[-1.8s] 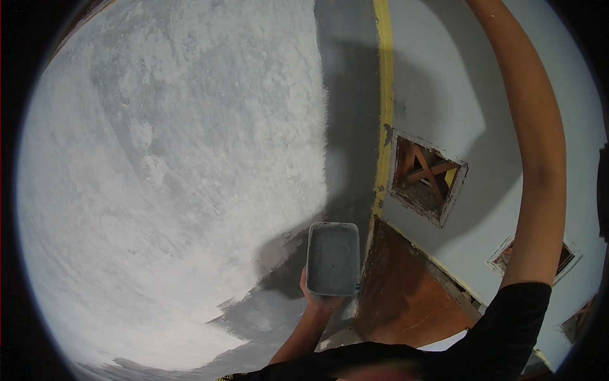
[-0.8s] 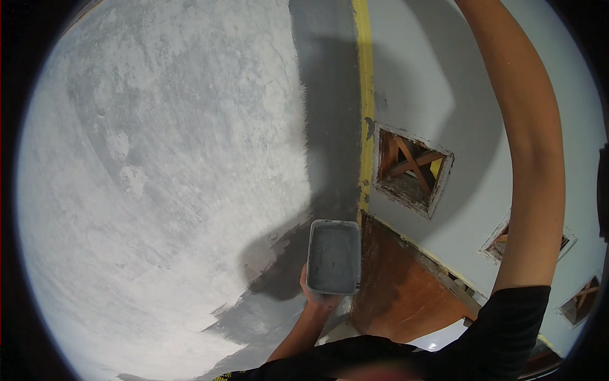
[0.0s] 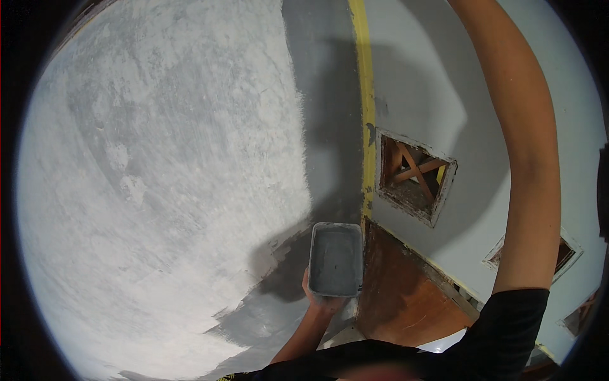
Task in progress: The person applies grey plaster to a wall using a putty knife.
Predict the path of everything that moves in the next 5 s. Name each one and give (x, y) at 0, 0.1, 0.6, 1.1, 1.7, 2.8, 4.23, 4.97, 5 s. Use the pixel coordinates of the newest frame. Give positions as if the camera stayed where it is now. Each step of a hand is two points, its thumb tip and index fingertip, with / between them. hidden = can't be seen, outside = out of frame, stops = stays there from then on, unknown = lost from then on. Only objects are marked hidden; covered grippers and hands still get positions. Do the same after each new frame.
rectangular tub of grey plaster: (336, 260) (335, 259) (327, 265) (325, 273) (334, 276) (343, 298) (281, 328) stops
plaster-coated brush with yellow-tipped handle: hidden hidden hidden hidden (368, 93) (357, 287) (319, 315) (319, 324) (320, 324)
left hand: (311, 263)/(332, 247) (312, 263)/(331, 247) (304, 270)/(322, 255) (301, 278)/(320, 262) (308, 279)/(328, 265) (320, 292)/(343, 284) (262, 333)/(275, 322) stops
right hand: outside outside outside outside (413, 84)/(394, 78) (379, 297)/(365, 288) (340, 319)/(334, 310) (338, 321)/(335, 320) (339, 321)/(337, 320)

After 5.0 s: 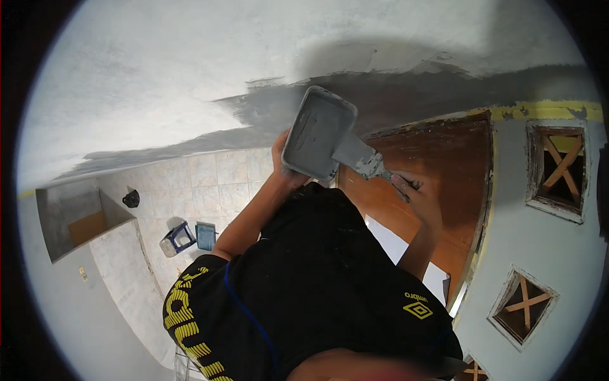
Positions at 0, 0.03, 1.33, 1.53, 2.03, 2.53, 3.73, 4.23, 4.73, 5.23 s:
rectangular tub of grey plaster: (319, 132) (319, 133) (350, 156) (349, 153) (362, 154) (362, 148) (396, 139) (390, 145) stops
plaster-coated brush with yellow-tipped handle: (369, 164) (370, 164) (485, 107) (514, 97) (587, 117) (443, 108) (498, 89) (489, 96) hidden hidden
left hand: (291, 129)/(317, 121) (291, 129)/(317, 121) (329, 138)/(356, 145) (328, 136)/(355, 143) (344, 135)/(368, 141) (344, 130)/(368, 136) (372, 115)/(402, 126) (373, 129)/(396, 135) (375, 124)/(403, 133) (373, 124)/(403, 133)
right hand: (393, 179)/(388, 173) (395, 180)/(389, 173) (483, 134)/(480, 126) (509, 124)/(505, 113) (581, 117)/(582, 104) (447, 127)/(445, 122) (499, 116)/(498, 108) (486, 122)/(477, 126) unknown

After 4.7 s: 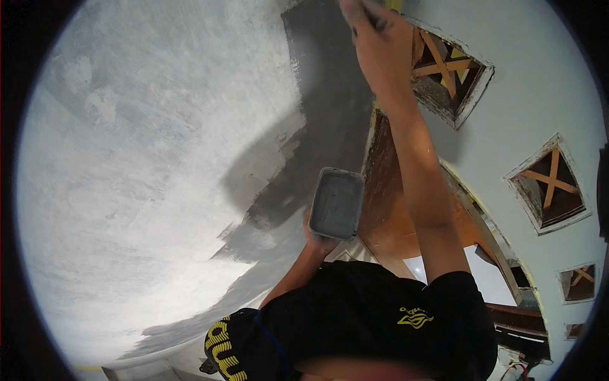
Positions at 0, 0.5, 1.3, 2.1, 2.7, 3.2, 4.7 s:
rectangular tub of grey plaster: (337, 203) (334, 205) (335, 199) (346, 191) (349, 192) (342, 206) (304, 231)
plaster-coated brush with yellow-tipped handle: (362, 8) (328, 22) outside (357, 20) (368, 55) (381, 176) (338, 220)
left hand: (312, 204)/(337, 191) (308, 206)/(333, 192) (309, 198)/(336, 185) (319, 191)/(347, 179) (324, 190)/(349, 180) (319, 200)/(343, 191) (283, 235)/(299, 224)
right hand: (346, 1)/(352, 26) (351, 39)/(352, 40) outside outside (423, 76)/(396, 54) (407, 183)/(397, 170) (358, 226)/(356, 216)

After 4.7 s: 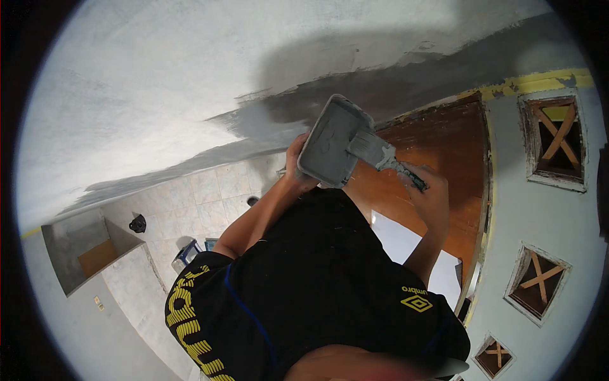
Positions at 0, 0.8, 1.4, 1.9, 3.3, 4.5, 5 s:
rectangular tub of grey plaster: (334, 141) (321, 139) (321, 137) (331, 140) (348, 145) (346, 140) (348, 140)
plaster-coated brush with yellow-tipped handle: (385, 158) (396, 155) (391, 155) (421, 102) (439, 81) (459, 68) (530, 41)
left hand: (308, 132)/(333, 130) (291, 135)/(315, 129) (291, 133)/(316, 126) (301, 131)/(328, 128) (322, 132)/(350, 132) (320, 126)/(347, 125) (322, 126)/(349, 126)
right hand: (403, 178)/(406, 166) (410, 176)/(406, 172) (409, 169)/(402, 174) (429, 127)/(419, 125) (440, 109)/(428, 109) (467, 97)/(453, 91) (520, 76)/(502, 63)

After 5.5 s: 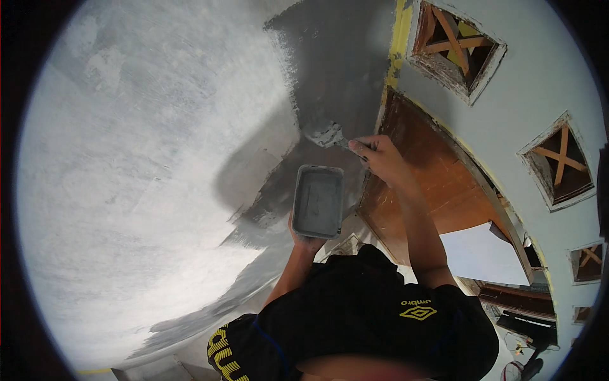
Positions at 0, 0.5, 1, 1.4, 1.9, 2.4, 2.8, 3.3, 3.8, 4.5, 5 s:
rectangular tub of grey plaster: (318, 201) (320, 200) (318, 204) (318, 202) (321, 197) (331, 198) (337, 197) (343, 193) (340, 183) (326, 199) (332, 208)
plaster-coated brush with yellow-tipped handle: (333, 137) outside (342, 98) (392, 34) outside outside outside outside outside (349, 193) (351, 199)
left hand: (296, 205)/(314, 192) (295, 205)/(314, 190) (294, 208)/(314, 193) (292, 205)/(313, 191) (296, 197)/(319, 184) (303, 198)/(327, 184) (307, 196)/(334, 183) (313, 195)/(339, 181) (312, 185)/(335, 169) (303, 205)/(320, 188) (310, 214)/(325, 196)
right hand: (352, 140)/(348, 147) (363, 3)/outside (361, 113)/(360, 119) (413, 65)/(411, 52) outside outside outside outside outside (370, 188)/(365, 185) (370, 196)/(361, 189)

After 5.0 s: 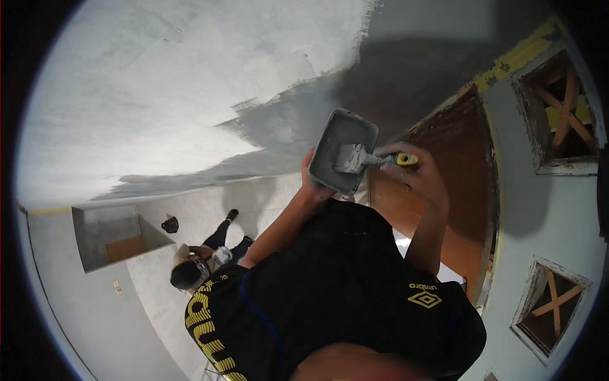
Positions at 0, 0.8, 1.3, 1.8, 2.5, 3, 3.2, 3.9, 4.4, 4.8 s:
rectangular tub of grey plaster: (343, 151) (344, 150) (346, 152) (350, 149) (349, 152) (344, 146) (341, 145) (335, 145) (334, 143) (330, 139)
plaster-coated brush with yellow-tipped handle: (364, 158) (362, 151) (374, 136) (366, 148) (366, 155) (368, 144) (370, 144) (394, 138) (397, 137) (372, 159)
left hand: (319, 144)/(343, 136) (320, 144)/(348, 137) (323, 144)/(348, 138) (326, 142)/(351, 135) (323, 144)/(349, 138) (318, 140)/(344, 133) (312, 139)/(343, 130) (311, 139)/(337, 128) (312, 139)/(337, 128) (306, 138)/(330, 124)
right hand: (385, 168)/(380, 155) (376, 130)/(375, 137) (389, 124)/(387, 133) (382, 130)/(383, 141) (386, 133)/(385, 141) (398, 131)/(395, 138) (400, 131)/(396, 137) (427, 134)/(422, 140) (433, 138)/(427, 142) (403, 185)/(394, 174)

